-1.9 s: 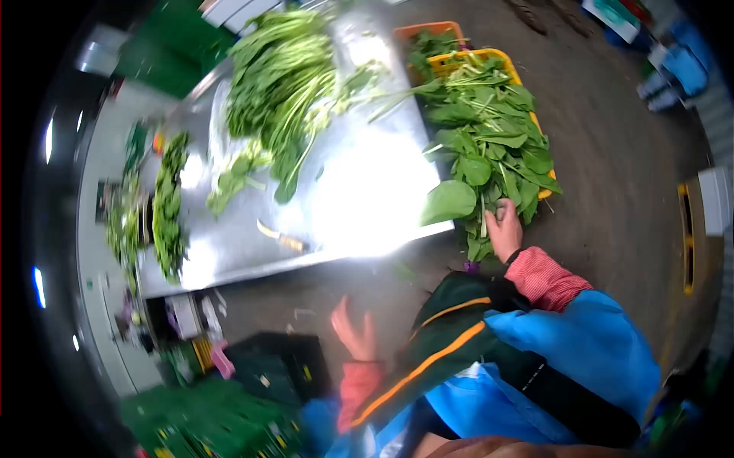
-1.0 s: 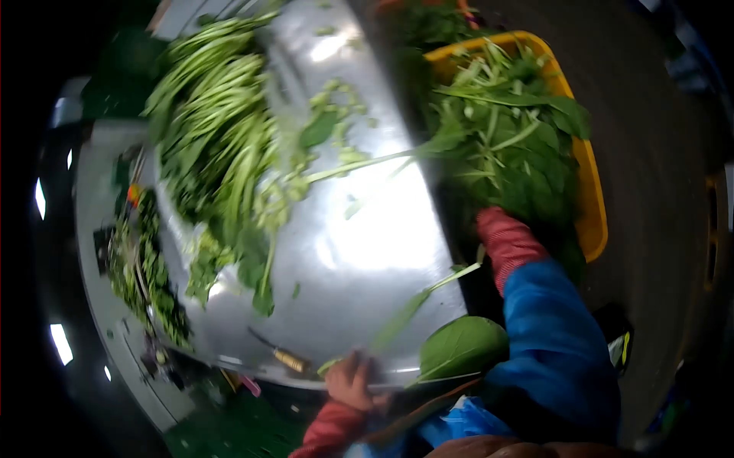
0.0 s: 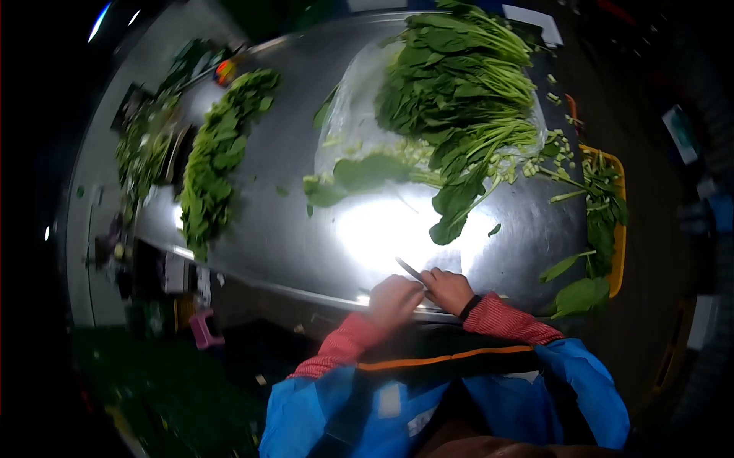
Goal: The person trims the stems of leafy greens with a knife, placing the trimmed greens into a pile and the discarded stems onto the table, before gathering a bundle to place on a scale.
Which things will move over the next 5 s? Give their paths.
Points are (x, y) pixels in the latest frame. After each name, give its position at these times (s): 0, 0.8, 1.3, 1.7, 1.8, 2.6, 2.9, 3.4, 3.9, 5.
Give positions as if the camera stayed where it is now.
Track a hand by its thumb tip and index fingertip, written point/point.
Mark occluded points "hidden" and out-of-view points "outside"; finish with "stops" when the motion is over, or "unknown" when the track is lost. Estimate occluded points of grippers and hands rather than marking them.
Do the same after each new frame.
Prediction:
curved knife with wooden handle: (417, 276) (494, 124) (497, 89) (494, 91) (500, 92) (500, 250) (519, 246) (544, 229) (539, 220) (590, 215)
large bunch of leafy greens: (459, 63) (468, 55) (474, 53) (472, 53) (475, 51) (431, 184) (448, 173) stops
small bundle of leafy greens: hidden hidden hidden hidden hidden hidden hidden (498, 251) (491, 267) (550, 248)
left hand: (421, 294)/(421, 287) (440, 49)/(408, 24) (453, 45)/(426, 35) (449, 47)/(424, 35) (459, 46)/(436, 34) (372, 197)/(356, 162) (480, 201)/(491, 182) (528, 233)/(525, 229) (505, 232)/(506, 234) (563, 249)/(571, 227)
right hand: (427, 290)/(428, 279) (489, 108)/(481, 118) (495, 72)/(489, 83) (492, 74)/(484, 85) (497, 74)/(488, 86) (495, 260)/(490, 268) (516, 256)/(508, 260) (558, 245)/(560, 237) (535, 229)/(537, 223) (585, 226)/(585, 229)

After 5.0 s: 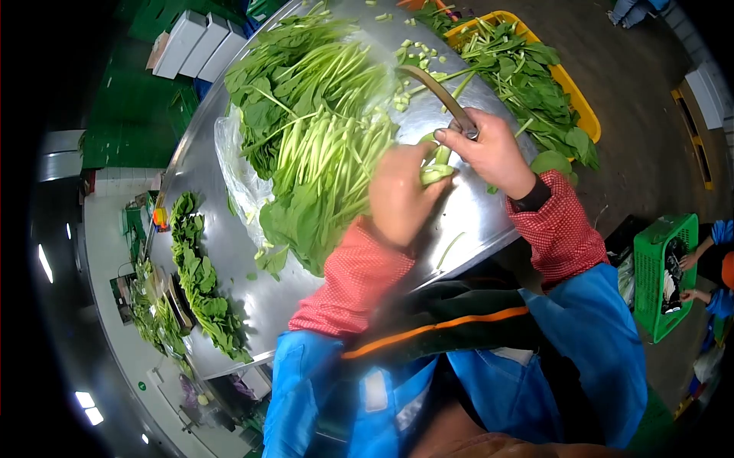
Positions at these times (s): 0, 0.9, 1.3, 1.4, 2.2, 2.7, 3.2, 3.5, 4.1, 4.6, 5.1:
curved knife with wooden handle: (454, 110) (494, 113) (486, 122) (484, 124) (466, 143) (412, 167) (356, 112) (384, 101) (373, 161) (370, 119) (379, 114)
small bundle of leafy greens: (422, 189) (391, 229) (331, 258) (343, 246) (415, 206) (376, 239) (305, 265) (302, 259) (343, 250) (248, 321) (275, 312)
left hand: (443, 175)/(430, 147) (366, 175)/(382, 160) (313, 219)/(318, 198) (351, 213)/(350, 200) (434, 178)/(428, 152) (392, 201)/(384, 182) (306, 235)/(305, 219) (297, 225)/(304, 207) (343, 201)/(347, 197) (268, 287)/(256, 282) (362, 187)/(350, 167)
right hand: (444, 134)/(454, 133) (482, 129)/(487, 132) (463, 187)/(468, 179) (462, 177)/(466, 167) (466, 159)/(465, 154) (404, 194)/(406, 186) (342, 123)/(350, 118) (364, 115)/(369, 116) (367, 183)/(364, 173) (364, 133)/(374, 122) (369, 147)/(374, 140)

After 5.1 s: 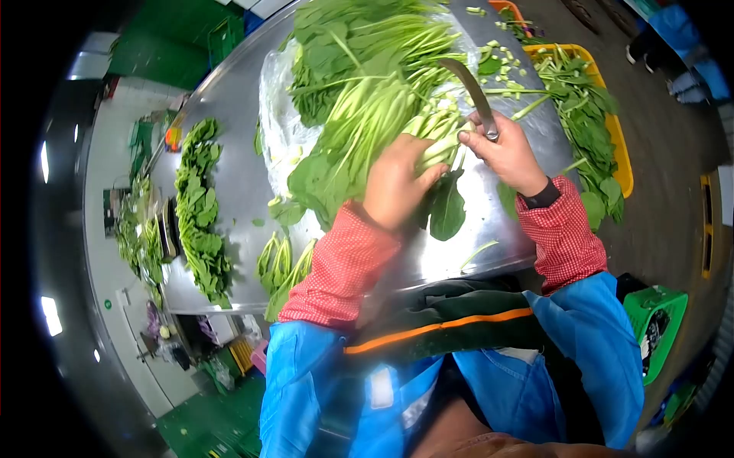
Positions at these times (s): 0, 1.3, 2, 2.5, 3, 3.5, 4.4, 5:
curved knife with wooden handle: (482, 105) (541, 163) (452, 123) (499, 137) (538, 150) (460, 118) (532, 147) (481, 104)
small bundle of leafy greens: (427, 166) (457, 240) (401, 233) (445, 195) (459, 215) (402, 229) (456, 222) (386, 214)
left hand: (436, 169)/(430, 145) (485, 199)/(483, 192) (419, 199)/(418, 195) (465, 165)/(462, 142) (480, 168)/(475, 153) (403, 190)/(398, 187) (466, 179)/(464, 163) (403, 183)/(397, 179)
right hand: (462, 134)/(465, 128) (539, 179)/(547, 162) (446, 137)/(458, 122) (489, 152)/(486, 140) (526, 165)/(526, 156) (454, 136)/(460, 126) (524, 158)/(534, 142) (465, 124)/(469, 121)

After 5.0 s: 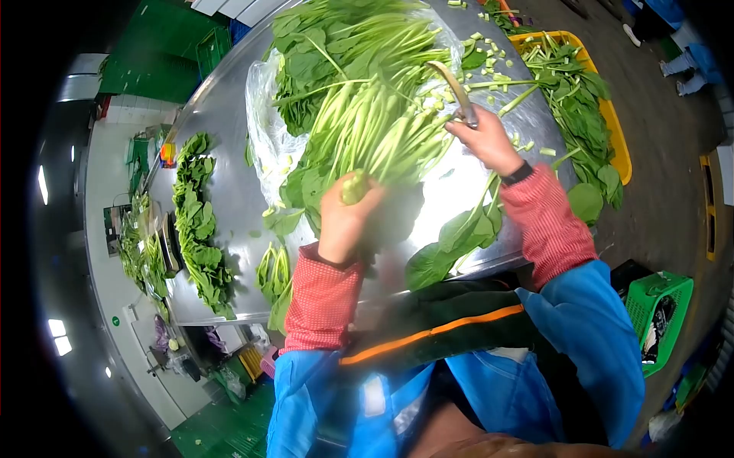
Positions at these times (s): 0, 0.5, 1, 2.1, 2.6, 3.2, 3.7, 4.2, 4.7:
curved knife with wooden handle: (463, 101) (486, 156) (495, 156) (442, 136) (485, 160) (453, 121) (462, 149) (492, 144) (470, 127)
small bundle of leafy greens: (369, 223) (451, 228) (428, 234) (292, 283) stops
small bundle of leafy greens: hidden hidden hidden (400, 178) (440, 233) (422, 234) (429, 204) (437, 221) (396, 231)
left hand: (385, 190)/(379, 187) (462, 181)/(460, 165) (437, 176)/(435, 162) (378, 214)/(372, 199) (453, 174)/(460, 170) (409, 185)/(427, 188) (440, 176)/(440, 156) (444, 160)/(442, 155) (388, 187)/(403, 194)
right hand: (447, 124)/(453, 120) (502, 165)/(506, 152) (500, 166)/(502, 163) (449, 168)/(456, 158) (496, 167)/(499, 162) (457, 138)/(458, 119) (466, 168)/(464, 151) (491, 149)/(497, 144) (476, 144)/(479, 124)

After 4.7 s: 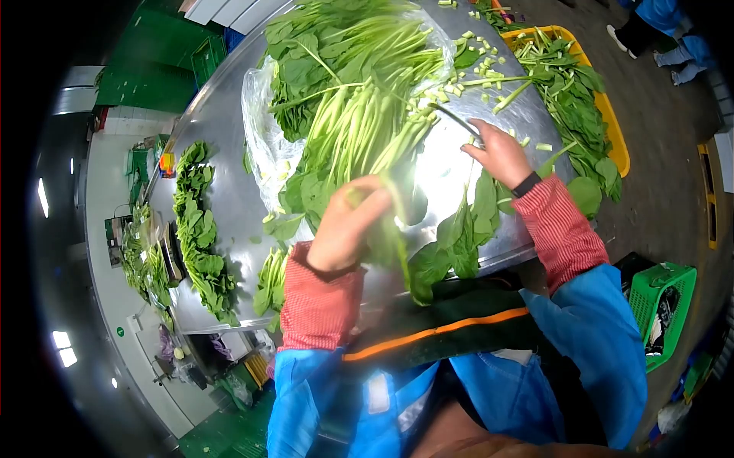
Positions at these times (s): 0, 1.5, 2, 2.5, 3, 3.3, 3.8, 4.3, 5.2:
curved knife with wooden handle: (464, 126) (497, 135) (474, 117) (446, 132) (471, 120) (482, 141) (482, 122) (433, 130) (383, 96)
small bundle of leafy greens: (392, 231) (425, 213) (404, 219) (363, 240) (427, 192) (428, 216) (388, 203) (309, 214) (289, 283)
left hand: (382, 188)/(398, 194) (438, 159)/(435, 143) (399, 177)/(398, 154) (356, 183)/(356, 182) (442, 168)/(437, 146) (437, 172)/(426, 153) (302, 159)/(320, 145) (226, 228)/(237, 216) (270, 233)/(249, 223)
right hand: (471, 142)/(473, 122) (479, 161)/(485, 157) (478, 137)/(480, 121) (447, 141)/(445, 127) (464, 145)/(466, 132) (485, 148)/(491, 144) (468, 145)/(466, 150) (418, 153)/(420, 161) (370, 112)/(398, 96)

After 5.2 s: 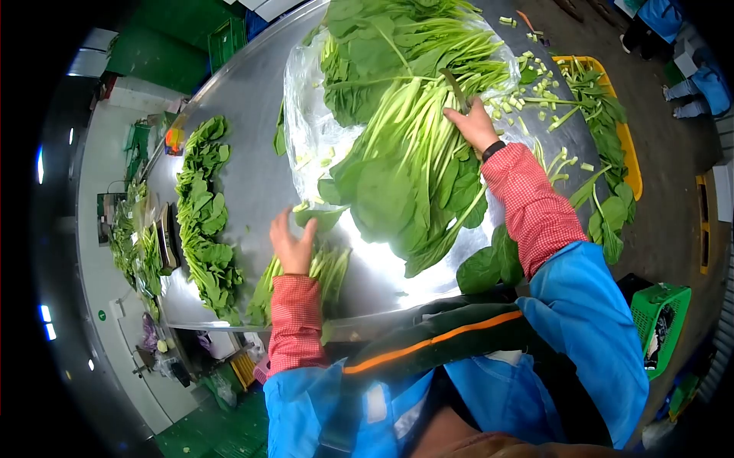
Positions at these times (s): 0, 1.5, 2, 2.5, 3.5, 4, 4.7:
curved knife with wooden handle: (459, 95) (560, 136) (520, 120) (525, 136) (491, 110) (500, 100) (536, 145)
small bundle of leafy greens: hidden (530, 207) (467, 229) (501, 189) (480, 244) (461, 210) (456, 193)
left hand: (313, 222)/(289, 209) (515, 138)/(519, 132) (434, 153)/(441, 153) (506, 164)/(505, 145) (491, 221)/(486, 209) (471, 171)/(461, 150) (475, 147)/(463, 131)
right hand: (447, 108)/(470, 99) (551, 154)/(544, 152) (517, 138)/(517, 128) (525, 152)/(523, 139) (485, 124)/(491, 126) (488, 118)/(490, 119) (535, 151)/(536, 149)

